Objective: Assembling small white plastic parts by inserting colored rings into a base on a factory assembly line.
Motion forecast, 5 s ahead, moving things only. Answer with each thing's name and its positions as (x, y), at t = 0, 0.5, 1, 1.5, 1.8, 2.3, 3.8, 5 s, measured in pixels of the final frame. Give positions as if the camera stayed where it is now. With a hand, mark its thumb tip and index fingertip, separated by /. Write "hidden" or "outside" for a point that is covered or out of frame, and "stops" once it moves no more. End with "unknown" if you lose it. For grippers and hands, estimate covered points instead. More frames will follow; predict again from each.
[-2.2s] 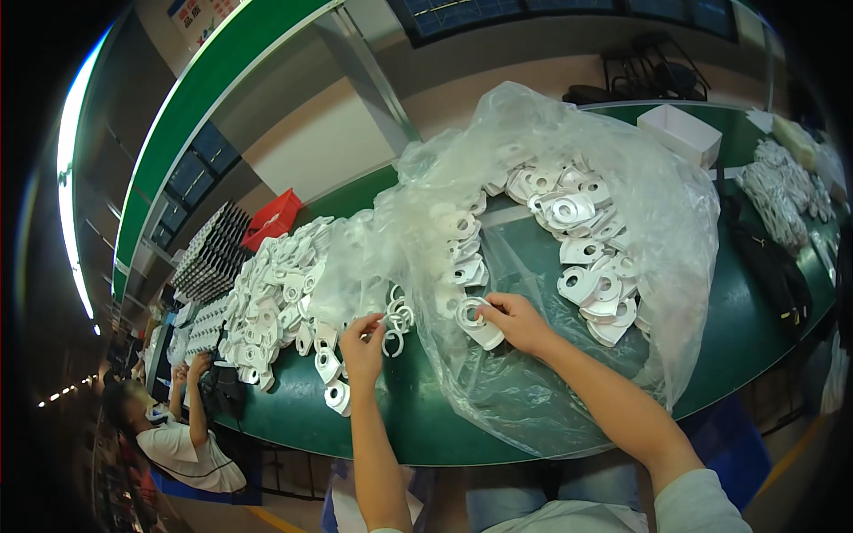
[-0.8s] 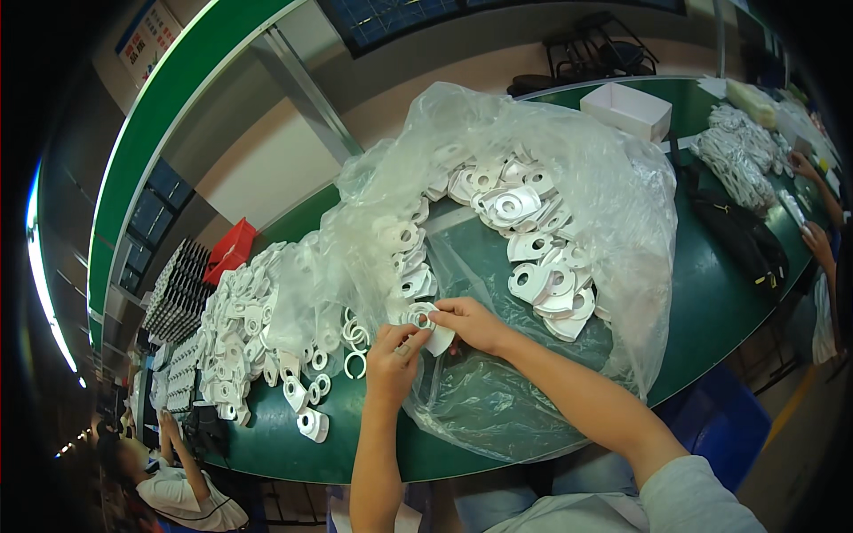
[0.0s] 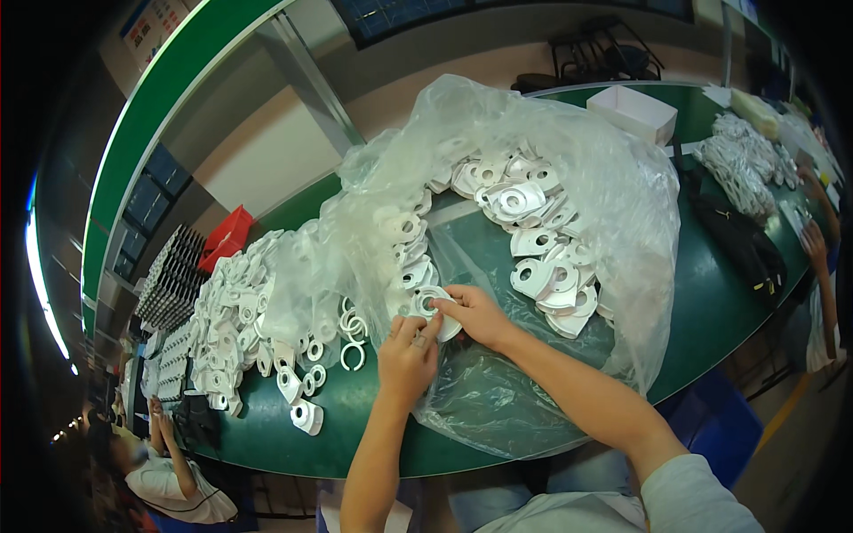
white plastic base: (436, 312) (434, 317) (432, 318) (435, 320) (433, 328) (437, 336) (407, 336) hidden
white split ring: (429, 302) (428, 308) (424, 311) (429, 313) (425, 316) (428, 322) (392, 330) hidden
left hand: (428, 336)/(438, 317) (417, 320)/(418, 311) (410, 317)/(415, 307) (413, 322)/(418, 311) (414, 323)/(412, 307) (416, 330)/(413, 315) (388, 351)/(379, 318) (460, 352)/(464, 324)
right hand: (435, 303)/(430, 308) (436, 309)/(425, 305) (434, 309)/(425, 309) (433, 308)/(431, 318) (428, 317)/(423, 322) (427, 323)/(430, 335) (437, 323)/(428, 316) (495, 233)/(487, 234)

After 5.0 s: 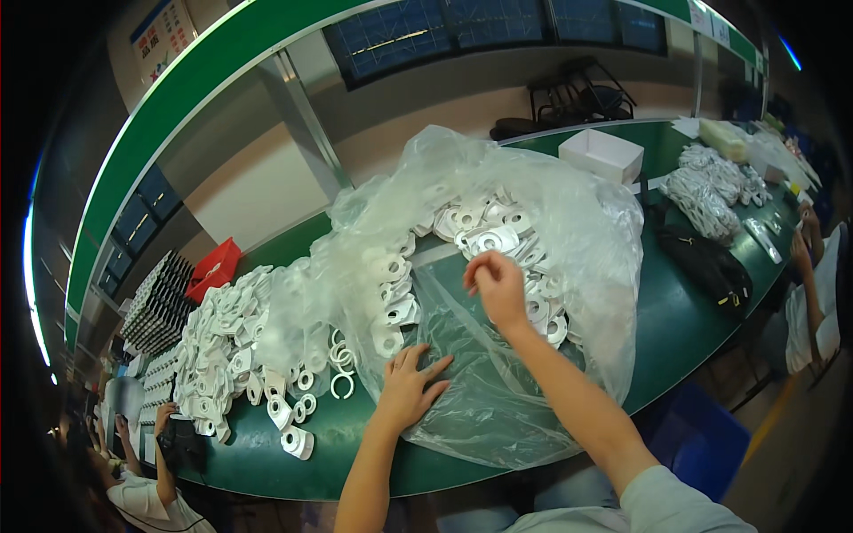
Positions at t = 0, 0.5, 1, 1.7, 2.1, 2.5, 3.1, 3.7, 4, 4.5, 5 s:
white plastic base: (494, 241) (493, 236) (461, 238) (402, 362) (407, 367) (410, 363) (409, 368) (409, 373) (406, 371) (406, 359) (408, 363)
white split ring: (343, 385) (343, 385) (343, 385) (343, 385) (343, 385) (344, 388) (365, 360) (396, 363) (393, 361) (395, 349) (400, 352)
left hand: (441, 382)/(444, 356) (338, 360)/(334, 350) (298, 366)/(293, 361) (378, 353)/(375, 342) (383, 359)/(378, 348) (333, 391)/(328, 387) (359, 355)/(363, 345) (386, 358)/(383, 351) (383, 356)/(380, 346) (381, 357)/(381, 346) (387, 360)/(387, 350)
right hand: (472, 272)/(464, 274) (504, 242)/(495, 228) (470, 239)/(468, 228) (403, 355)/(403, 356) (406, 350)/(408, 356) (408, 351)/(410, 357) (406, 350)/(407, 362) (403, 356)/(404, 365) (406, 369)/(403, 363) (404, 361)/(401, 352) (403, 355)/(399, 356)

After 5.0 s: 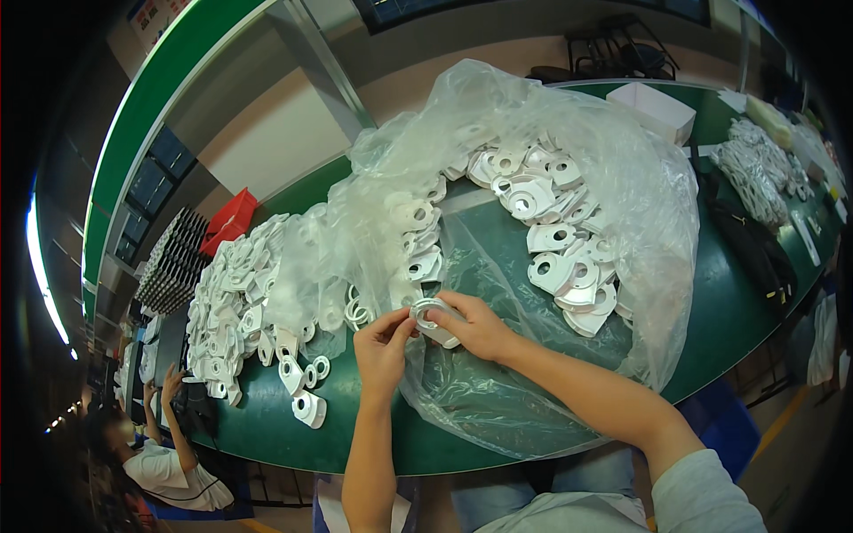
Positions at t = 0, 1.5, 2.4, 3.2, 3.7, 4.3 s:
white plastic base: (437, 324) (213, 317) hidden hidden hidden hidden
white split ring: (429, 313) (209, 314) hidden hidden hidden hidden
white plastic base: hidden hidden (524, 185) (430, 336) (420, 324) (426, 315)
small white washer: hidden hidden hidden (344, 324) (345, 310) (422, 303)
left hand: (413, 320)/(413, 308) (230, 320)/(214, 314) (312, 335)/(308, 325) (350, 335)/(339, 329) (332, 314)/(332, 308) (404, 331)/(417, 316)
right hand: (432, 315)/(427, 315) (439, 312)/(432, 327) (530, 189)/(522, 180) (424, 329)/(416, 329) (425, 337)/(417, 307) (427, 321)/(421, 296)

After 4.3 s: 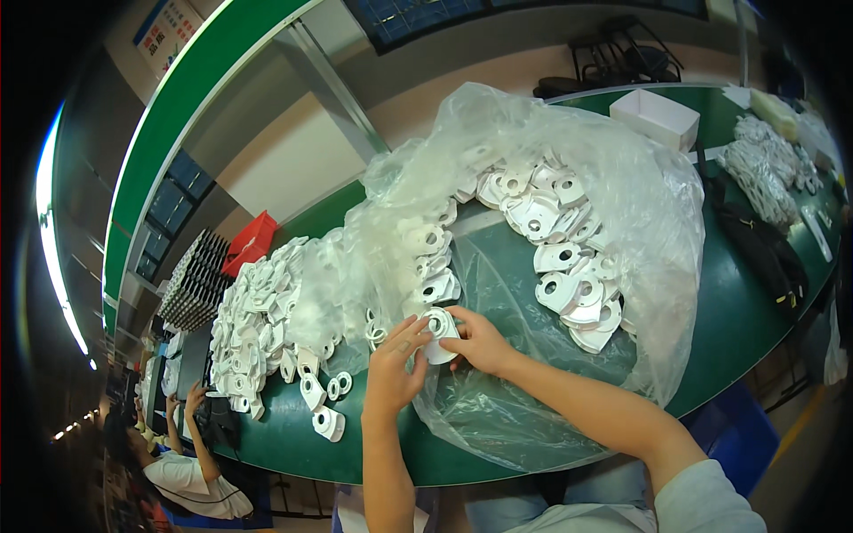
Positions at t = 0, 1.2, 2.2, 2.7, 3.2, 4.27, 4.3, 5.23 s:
white split ring: hidden (353, 325) (376, 335) (398, 333) (427, 324) (444, 321) (445, 322) (440, 327)
white split ring: hidden (366, 335) (375, 388) stops
left hand: (418, 350)/(429, 336) (340, 332)/(338, 325) (364, 334)/(356, 319) (393, 339)/(391, 328) (425, 344)/(431, 332) (443, 354)/(452, 339) (444, 353)/(452, 339) (423, 331)/(426, 323)
right hand: (439, 340)/(434, 317) (442, 336)/(438, 326) (439, 331)/(436, 329) (442, 323)/(436, 329) (443, 318)/(436, 328) stops

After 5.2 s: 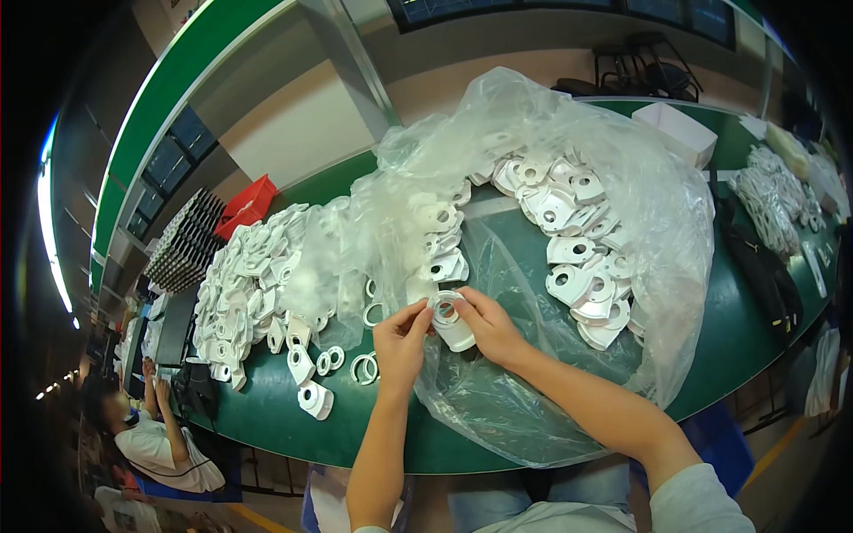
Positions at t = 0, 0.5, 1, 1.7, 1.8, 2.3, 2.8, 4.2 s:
white split ring: (446, 308) (446, 307) (443, 309) (444, 326) (444, 322) (443, 309) (442, 316) hidden
left hand: (428, 310)/(431, 303) (429, 311)/(430, 302) (429, 316)/(433, 301) (432, 319)/(430, 314) (430, 318)/(428, 312) (432, 324)/(436, 310) (430, 319)/(426, 302) (409, 304)/(414, 286)
right hand: (459, 300)/(446, 300) (456, 300)/(443, 309) (447, 314)/(439, 320) (447, 312)/(446, 331) (447, 315)/(443, 325) (456, 325)/(450, 310) (453, 312)/(447, 312) (475, 276)/(460, 288)

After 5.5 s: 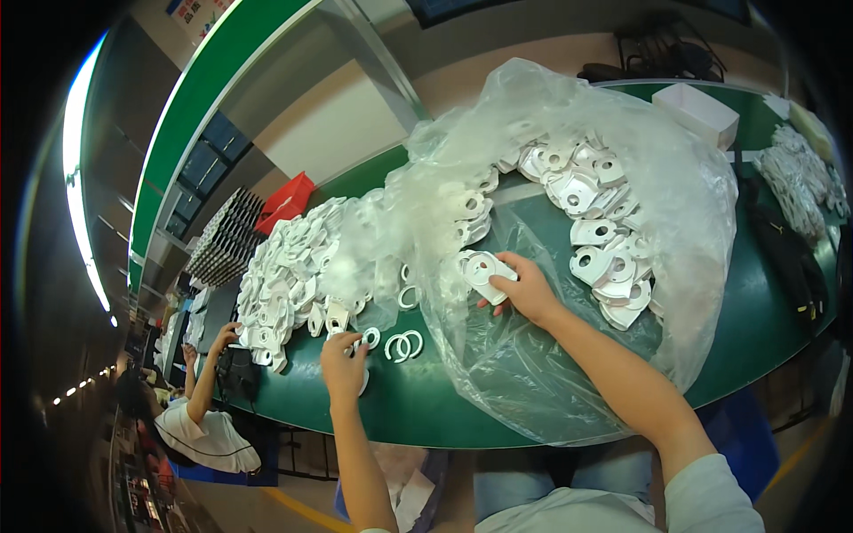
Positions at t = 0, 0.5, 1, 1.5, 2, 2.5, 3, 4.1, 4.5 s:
small white washer: (357, 345) (356, 341) (473, 269) (473, 276) (472, 275) (472, 273) (472, 283) (473, 282) (475, 274)
white split ring: (397, 348) (397, 348) (397, 348) (395, 349) (381, 336) (449, 292) (471, 283) (471, 282) (473, 275)
left hand: (366, 345)/(359, 337) (363, 345)/(356, 332) (467, 301)/(484, 275) (398, 347)/(395, 332) (381, 325)/(382, 319) (443, 283)/(444, 274) (461, 276)/(459, 269) (461, 273)/(461, 264) (463, 275)/(460, 260)
right hand: (491, 280)/(482, 264) (490, 280)/(482, 269) (487, 280)/(477, 271) (484, 281)/(478, 278) (485, 273)/(478, 275) (485, 271)/(476, 275) (485, 271)/(473, 281) (482, 290)/(475, 281) (485, 283)/(478, 274)

